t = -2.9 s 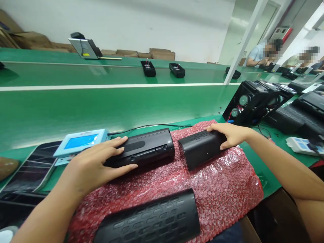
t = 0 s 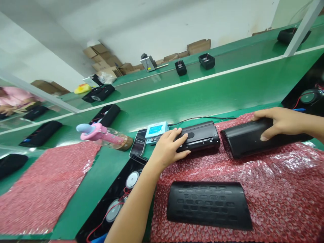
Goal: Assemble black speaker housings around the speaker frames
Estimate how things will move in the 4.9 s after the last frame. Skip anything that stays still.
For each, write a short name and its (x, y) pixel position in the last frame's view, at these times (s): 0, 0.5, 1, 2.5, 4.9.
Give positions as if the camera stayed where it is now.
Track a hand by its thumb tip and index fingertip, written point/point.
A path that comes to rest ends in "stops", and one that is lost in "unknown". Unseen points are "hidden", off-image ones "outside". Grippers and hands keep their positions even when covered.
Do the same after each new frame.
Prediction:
black assembled speaker housing: (195, 138) (197, 140) (167, 73) (223, 87) (223, 87)
black assembled speaker housing: (259, 136) (251, 139) (243, 140) (245, 157) hidden
black speaker frame with two drivers: (115, 202) (115, 202) (115, 202) hidden (114, 237)
left hand: (188, 150)/(187, 136) (190, 155)/(188, 126) (181, 93)/(149, 77) (213, 129)/(214, 120) (152, 183)/(140, 193)
right hand: (261, 135)/(255, 125) (260, 137)/(253, 124) (257, 138)/(255, 124) (294, 163)/(255, 132) (222, 203)/(201, 188)

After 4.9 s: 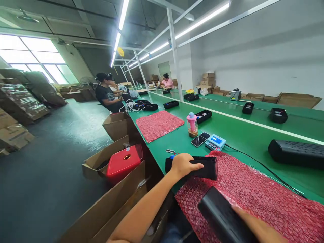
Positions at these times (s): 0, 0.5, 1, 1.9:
black patterned speaker cover: (225, 217) (276, 218) outside (278, 186)
black speaker frame with two drivers: (192, 167) (253, 198) (243, 198) (238, 194)
left hand: (203, 165)/(192, 164) (265, 218)/(240, 194) (256, 237)/(238, 210) (224, 200)/(228, 201)

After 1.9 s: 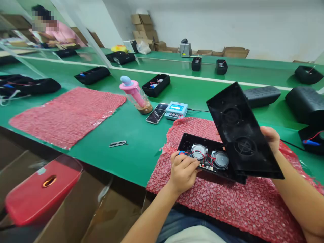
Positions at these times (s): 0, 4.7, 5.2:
black patterned speaker cover: (243, 133) hidden (214, 148)
black speaker frame with two drivers: (210, 159) (209, 171) (207, 168)
left hand: (198, 165)/(201, 165) (199, 168)/(200, 165) (197, 165)/(175, 142)

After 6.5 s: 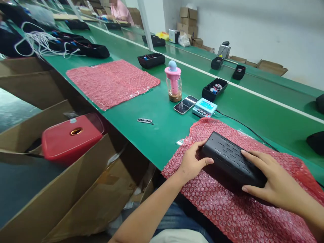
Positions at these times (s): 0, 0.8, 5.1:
right hand: (244, 182)/(243, 152) (240, 182)/(238, 146) unknown

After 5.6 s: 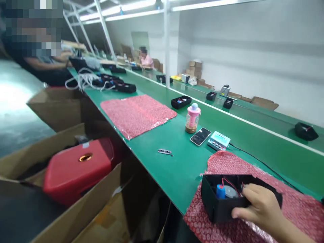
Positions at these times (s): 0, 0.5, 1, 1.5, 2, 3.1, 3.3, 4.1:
black speaker frame with two drivers: (238, 197) (259, 207) (263, 210) (261, 208) (261, 210) (286, 219) (289, 221) (271, 222)
black patterned speaker cover: hidden (96, 186) (171, 167) (182, 167) (210, 185) (266, 227) (270, 206) (265, 205)
black patterned speaker cover: hidden (86, 193) (160, 172) (170, 170) (162, 167) stops
right hand: (232, 215)/(249, 206) (254, 242)/(256, 225) outside/(256, 225) outside/(257, 225) (251, 236)/(252, 219) (302, 196)/(292, 195) (307, 186)/(296, 188) (271, 178)/(272, 180)

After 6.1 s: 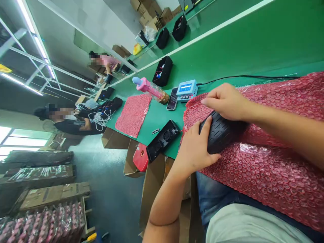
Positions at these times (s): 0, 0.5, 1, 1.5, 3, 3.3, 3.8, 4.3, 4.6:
black assembled speaker housing: outside outside outside outside (220, 147) (220, 146) (223, 145) (225, 145) (226, 146)
black speaker frame with two drivers: (225, 140) (222, 134) (207, 131) (199, 132) (201, 132) stops
black patterned speaker cover: (219, 132) (216, 127) (202, 125) (194, 125) (196, 124) (197, 125) (198, 124) stops
left hand: (219, 157)/(210, 119) (212, 147)/(207, 122) (199, 132)/(198, 109) (195, 126)/(199, 106) (195, 128)/(201, 108) (196, 129)/(201, 108) stops

